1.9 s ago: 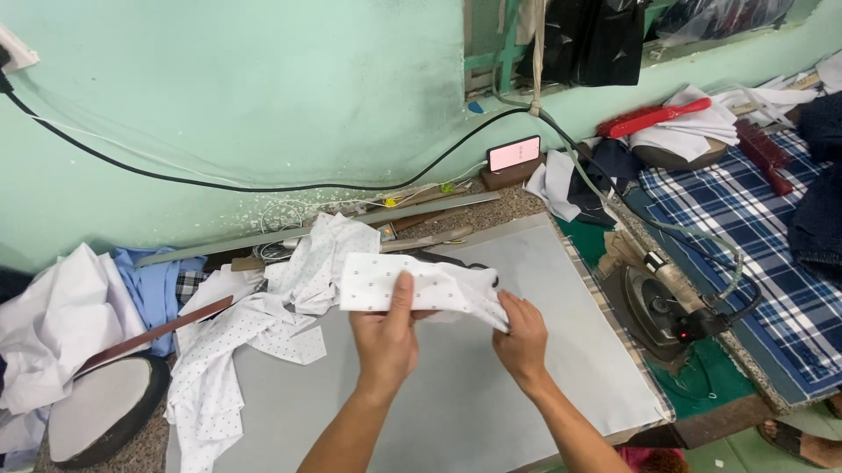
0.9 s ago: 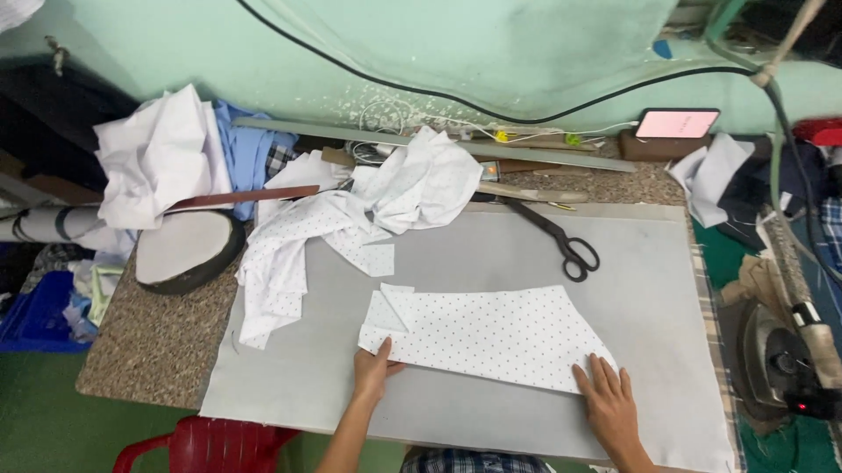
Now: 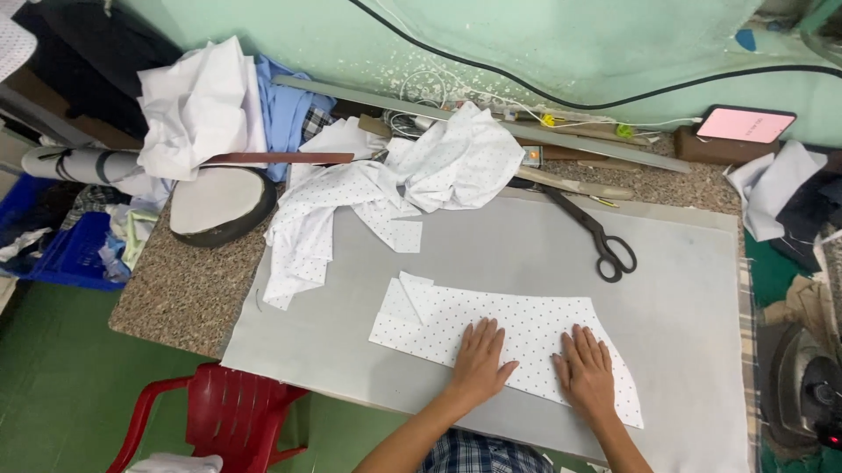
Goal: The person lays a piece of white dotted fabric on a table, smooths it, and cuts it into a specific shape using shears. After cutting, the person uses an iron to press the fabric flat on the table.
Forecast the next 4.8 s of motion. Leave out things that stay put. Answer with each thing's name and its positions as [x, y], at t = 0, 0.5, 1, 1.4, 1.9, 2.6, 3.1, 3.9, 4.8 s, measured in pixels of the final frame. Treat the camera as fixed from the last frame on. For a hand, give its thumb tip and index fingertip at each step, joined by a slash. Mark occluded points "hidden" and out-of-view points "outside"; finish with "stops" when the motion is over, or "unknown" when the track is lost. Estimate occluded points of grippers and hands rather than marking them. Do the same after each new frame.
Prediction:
left hand: [514, 361]/[499, 328] [408, 327]/[378, 307] [476, 347]/[466, 331] [485, 338]/[474, 321] [485, 336]/[469, 324] [487, 335]/[477, 319] [513, 340]/[512, 322] [463, 332]/[444, 300] [432, 328]/[409, 295]
right hand: [556, 358]/[564, 333] [556, 357]/[563, 334] [557, 348]/[565, 346] [552, 339]/[562, 332] [547, 350]/[559, 320] [546, 350]/[561, 331] [558, 336]/[570, 333] [532, 352]/[542, 325] [545, 339]/[558, 327]

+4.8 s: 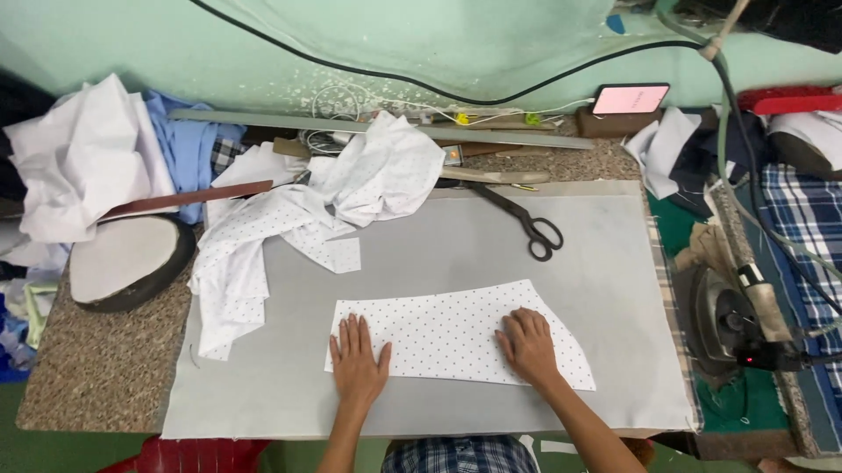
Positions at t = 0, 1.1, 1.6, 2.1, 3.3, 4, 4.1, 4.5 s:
steam iron: [730, 319] [730, 319] [724, 317] [746, 321] [629, 305] [615, 292] [613, 291] [627, 303]
left hand: [389, 345]/[360, 317] [424, 350]/[408, 313] [533, 375]/[512, 342] [556, 334]/[534, 306] [547, 329]/[523, 298] [562, 361]/[537, 329] [564, 362]/[540, 331] [565, 364]/[545, 333]
right hand: [499, 331]/[508, 317] [481, 343]/[490, 327] [723, 293]/[756, 276] [745, 296]/[755, 303] [610, 282]/[625, 278] [603, 269]/[617, 273] [603, 269]/[618, 272] [614, 279]/[630, 277]

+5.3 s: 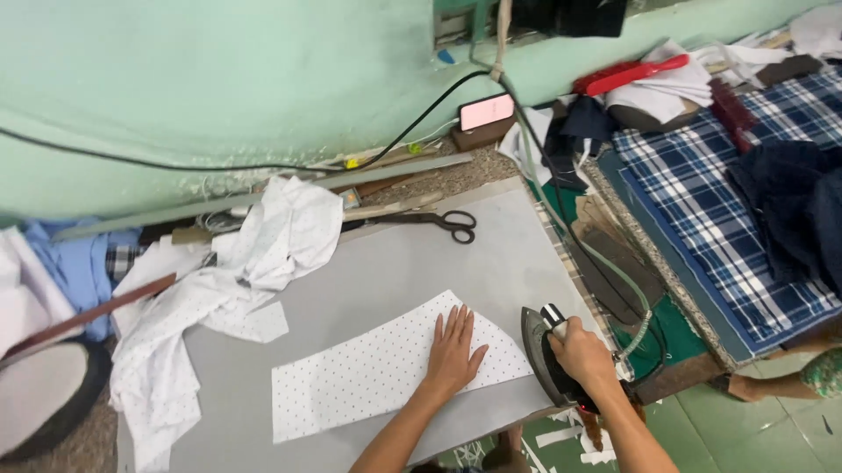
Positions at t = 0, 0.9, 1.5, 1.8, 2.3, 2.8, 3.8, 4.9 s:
steam iron: [555, 359] [563, 294] [650, 276] [593, 279] [532, 288] stops
left hand: [486, 344]/[472, 312] [511, 281]/[480, 272] [574, 282]/[540, 267] [613, 356]/[590, 327] [435, 428]/[409, 407] outside [483, 365]/[458, 340] [483, 363]/[458, 340]
right hand: [552, 335]/[570, 338] [549, 283]/[556, 272] [652, 279]/[669, 265] [581, 267]/[600, 256] [513, 272]/[534, 262] [514, 274]/[530, 263] [514, 269]/[517, 265] [516, 271]/[526, 262]

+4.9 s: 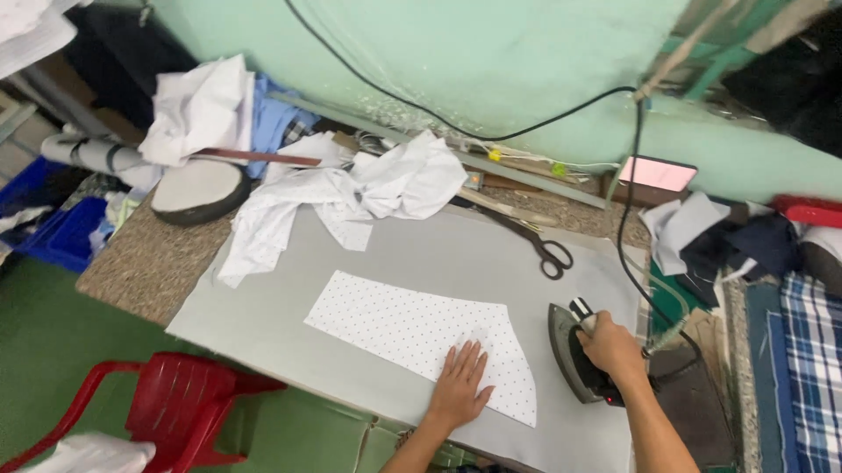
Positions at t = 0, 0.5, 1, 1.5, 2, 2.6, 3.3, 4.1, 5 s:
steam iron: [585, 355] [583, 347] [581, 398] [586, 396] [705, 449] [595, 369] [582, 346] [582, 346] [580, 328]
left hand: [495, 382]/[487, 348] [499, 381]/[495, 347] [555, 312]/[556, 286] [587, 318]/[592, 295] [637, 414]/[628, 375] [473, 333]/[471, 322] [423, 358]/[413, 340] [397, 323]/[385, 322] [534, 401]/[512, 379]
right hand: [580, 328]/[596, 328] [593, 333]/[597, 329] [599, 393]/[608, 388] [604, 398]/[605, 390] [716, 445]/[731, 444] [606, 351]/[612, 348] [498, 355]/[507, 336] [463, 365]/[471, 344] [572, 311]/[591, 306]

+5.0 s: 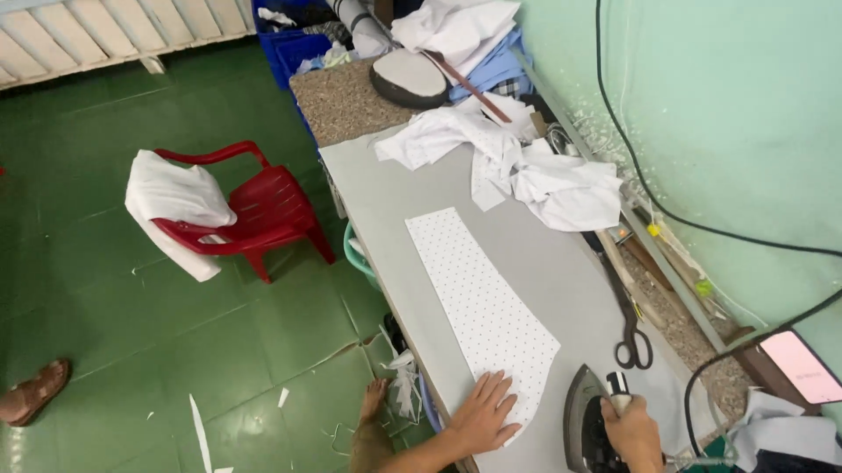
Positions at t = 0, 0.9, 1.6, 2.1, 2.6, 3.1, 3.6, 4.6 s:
steam iron: [601, 424] [611, 422] [611, 414] [614, 414] [609, 406] [544, 269] [591, 400] [622, 417]
left hand: [521, 432]/[515, 402] outside outside [472, 466]/[466, 442] [465, 339]/[465, 317] [481, 265]/[481, 243] [560, 308]/[572, 289] [586, 317]/[587, 294]
right hand: [607, 405]/[627, 419] [611, 389]/[628, 391] [610, 386]/[629, 384] [611, 384]/[629, 388] [608, 378]/[631, 381] [548, 257]/[559, 252] [604, 383]/[623, 391] [637, 396]/[651, 414]

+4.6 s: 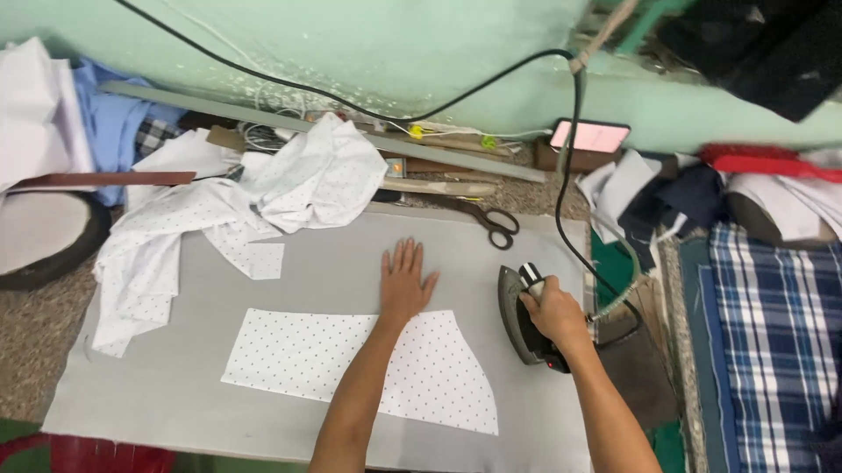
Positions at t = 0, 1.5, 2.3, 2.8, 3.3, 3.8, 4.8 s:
steam iron: [531, 321] [543, 320] [541, 310] [532, 336] [526, 325] [521, 345] [541, 353]
left hand: [439, 273]/[421, 247] [570, 422]/[545, 374] [281, 385]/[276, 371] [426, 338]/[409, 318] [479, 259]/[478, 229] [484, 245]/[481, 213] [494, 345]/[465, 315]
right hand: [525, 300]/[544, 294] [535, 296]/[552, 290] [527, 287]/[547, 276] [522, 313]/[539, 311] [530, 304]/[544, 304] [530, 327]/[545, 329] [541, 340]/[546, 328]

